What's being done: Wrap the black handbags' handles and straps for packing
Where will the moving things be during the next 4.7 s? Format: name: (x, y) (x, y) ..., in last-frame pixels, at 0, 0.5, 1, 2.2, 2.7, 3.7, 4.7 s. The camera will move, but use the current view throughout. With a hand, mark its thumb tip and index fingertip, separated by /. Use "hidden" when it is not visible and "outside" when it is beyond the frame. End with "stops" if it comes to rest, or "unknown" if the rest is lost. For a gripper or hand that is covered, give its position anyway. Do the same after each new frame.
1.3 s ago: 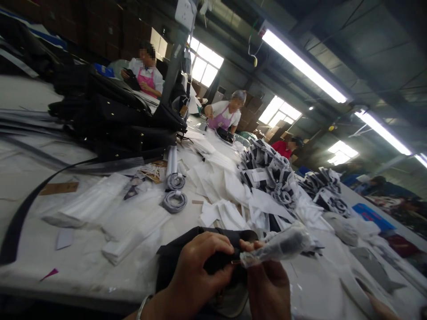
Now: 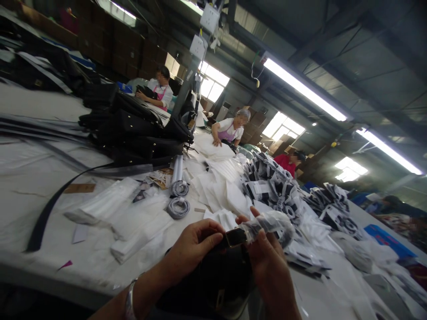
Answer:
black handbag with gold buckles: (213, 277) (217, 276) (219, 279) (205, 285) (204, 279) (213, 280) (233, 294)
clear plastic handle sleeve: (274, 225) (271, 222) (276, 222) (284, 228) (282, 224) (267, 230) (261, 254)
left hand: (226, 238)/(227, 237) (223, 235)/(230, 234) (223, 230)/(227, 226) (189, 264)/(197, 253) (191, 252)/(196, 248) (191, 248)/(203, 245) (234, 237)/(233, 231)
right hand: (260, 227)/(254, 211) (245, 222)/(246, 217) (249, 221)/(248, 217) (207, 253)/(206, 252) (193, 261)/(204, 252) (199, 255)/(195, 248) (222, 224)/(221, 221)

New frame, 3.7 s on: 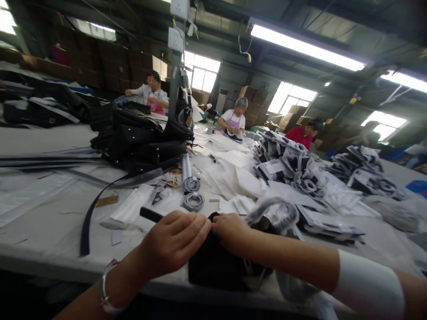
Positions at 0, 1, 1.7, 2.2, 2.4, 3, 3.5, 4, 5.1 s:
black handbag with gold buckles: (230, 258) (247, 266) (242, 266) (234, 265) (234, 264) (233, 262) (232, 260) (228, 259) (235, 259)
clear plastic handle sleeve: (277, 206) (269, 229) (267, 234) (251, 240) (247, 238) hidden hidden hidden (252, 240)
left hand: (203, 233)/(213, 229) (242, 218)/(242, 213) (223, 235)/(222, 221) (227, 237)/(223, 226) (227, 238)/(222, 226) (227, 240)/(223, 228) (222, 241)/(221, 226) (184, 244)/(181, 242) (238, 218)/(239, 215)
right hand: (216, 239)/(212, 234) (225, 207)/(226, 205) (285, 132)/(274, 143) (240, 217)/(240, 224) (238, 221)/(253, 234) (238, 223)/(251, 237) (222, 243)/(221, 223) (231, 244)/(227, 232) (241, 230)/(241, 218)

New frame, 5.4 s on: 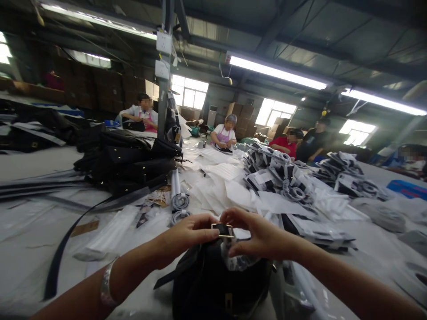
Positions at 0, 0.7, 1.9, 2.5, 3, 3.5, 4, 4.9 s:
black handbag with gold buckles: (223, 280) (229, 279) (224, 278) (227, 279) (236, 276) (240, 274) (237, 274) (230, 277)
clear plastic handle sleeve: (242, 259) (253, 230) (264, 215) (267, 208) (261, 209) stops
left hand: (221, 233)/(226, 231) (220, 252)/(221, 239) (225, 231)/(231, 229) (229, 223)/(231, 227) (221, 237)/(229, 235) (228, 220)/(233, 212) (224, 242)/(228, 233) (222, 243)/(224, 231)
right hand: (229, 260)/(221, 227) (252, 233)/(246, 230) (223, 240)/(216, 230) (232, 237)/(219, 224) (234, 233)/(220, 227) (213, 251)/(210, 233) (220, 243)/(210, 238) (209, 257)/(204, 246)

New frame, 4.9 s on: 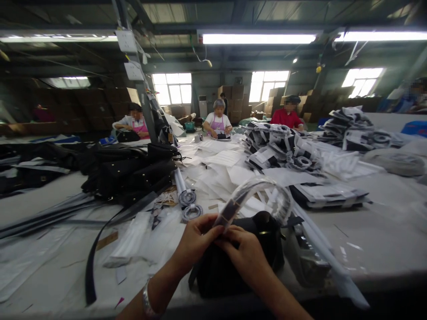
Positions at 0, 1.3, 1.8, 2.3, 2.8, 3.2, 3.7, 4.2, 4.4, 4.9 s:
black handbag with gold buckles: (239, 255) (217, 263) (216, 266) (215, 270) (216, 269) (219, 266) (224, 260) (234, 264) (241, 268) (250, 254)
clear plastic handle sleeve: (259, 183) (242, 189) (243, 193) (248, 203) (256, 206) (263, 206) (253, 191) (256, 197) (250, 200) (243, 174)
left hand: (225, 227)/(227, 215) (200, 245)/(204, 241) (200, 244)/(204, 239) (201, 249)/(208, 246) (206, 248)/(210, 246) (211, 249)/(210, 248) (207, 242)/(210, 232) (218, 239)/(220, 233) (213, 224)/(220, 209) (234, 213)/(236, 217)
right hand: (218, 242)/(211, 233) (208, 249)/(215, 241) (208, 251)/(212, 245) (208, 251)/(212, 250) (213, 252)/(217, 258) (216, 252)/(219, 261) (225, 240)/(226, 235) (243, 201)/(236, 190) (254, 196)/(237, 187) (250, 151)/(227, 162)

